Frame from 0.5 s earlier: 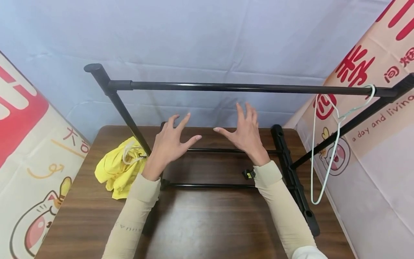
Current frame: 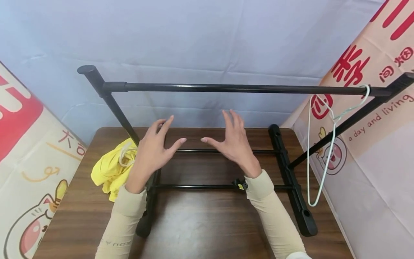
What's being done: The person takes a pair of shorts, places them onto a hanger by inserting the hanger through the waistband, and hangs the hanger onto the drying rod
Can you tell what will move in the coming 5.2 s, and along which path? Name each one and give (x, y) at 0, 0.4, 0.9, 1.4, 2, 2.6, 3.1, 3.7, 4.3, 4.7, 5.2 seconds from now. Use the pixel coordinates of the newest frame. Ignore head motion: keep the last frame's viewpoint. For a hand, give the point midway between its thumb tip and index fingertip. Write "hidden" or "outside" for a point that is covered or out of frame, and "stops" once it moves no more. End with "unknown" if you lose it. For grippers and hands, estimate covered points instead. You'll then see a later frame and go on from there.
yellow shorts: (115, 169) (115, 169) (115, 169) (115, 169) (115, 169) (115, 169) (123, 164) (122, 171) (119, 171) (122, 171) (143, 170)
left hand: (184, 129) (176, 142) (162, 157) (136, 157) (115, 150) (112, 151) (117, 154) (117, 165) (115, 172) (118, 179) (143, 186)
right hand: (219, 125) (204, 137) (181, 152) (161, 166) (131, 175) (132, 162) (133, 159) (127, 162) (125, 164) (126, 171) (149, 175)

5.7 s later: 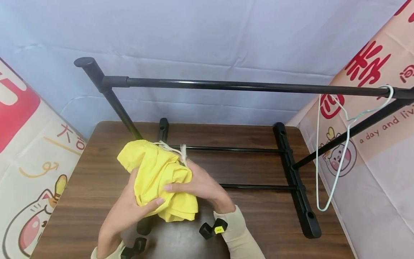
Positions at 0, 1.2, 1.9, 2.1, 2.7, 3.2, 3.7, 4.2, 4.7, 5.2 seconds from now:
yellow shorts: (160, 180) (191, 160) (191, 154) (187, 150) (189, 156) (192, 157) (203, 160) (198, 160) (187, 148) (196, 155)
left hand: (162, 183) (185, 152) (192, 151) (181, 146) (191, 160) (185, 160) (188, 151) (204, 156) (171, 140) (193, 149)
right hand: (171, 173) (203, 157) (214, 146) (224, 143) (209, 152) (214, 147) (230, 134) (205, 134) (218, 141) (202, 153)

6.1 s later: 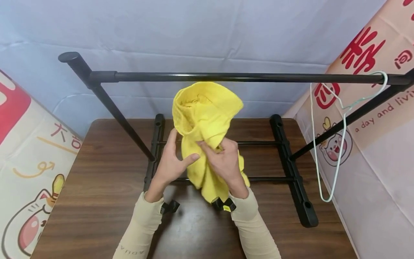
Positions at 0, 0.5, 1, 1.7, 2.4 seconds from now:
yellow shorts: (207, 135) (202, 151) (204, 144) (191, 163) hidden
left hand: (196, 137) (187, 138) (153, 124) (158, 127) unknown
right hand: (204, 140) (221, 137) (277, 113) (241, 140) unknown

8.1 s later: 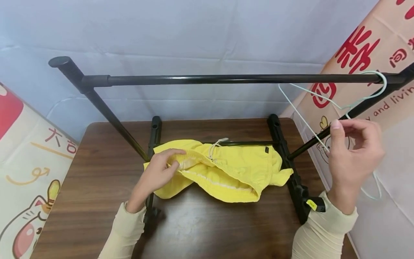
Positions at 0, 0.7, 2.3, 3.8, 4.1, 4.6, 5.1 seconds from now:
mint green wire hanger: (331, 124) (328, 123) (320, 108) (265, 141) (259, 148) (225, 159) (226, 167)
right hand: (342, 120) (343, 99) (331, 91) (292, 145) (282, 155) (244, 162) (244, 171)

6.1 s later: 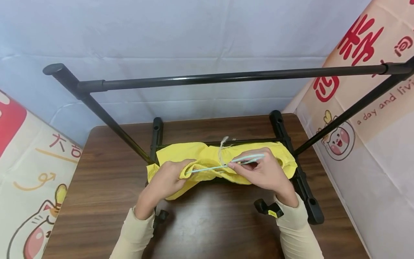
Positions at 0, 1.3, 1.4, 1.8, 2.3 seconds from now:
yellow shorts: (210, 163) (214, 172) (214, 174) (215, 172) (214, 170)
mint green wire hanger: (223, 167) (223, 151) (225, 152) (231, 155) (236, 151)
left hand: (202, 168) (173, 171) (179, 169) (180, 165) (166, 154)
right hand: (236, 168) (277, 158) (270, 164) (275, 166) (278, 166)

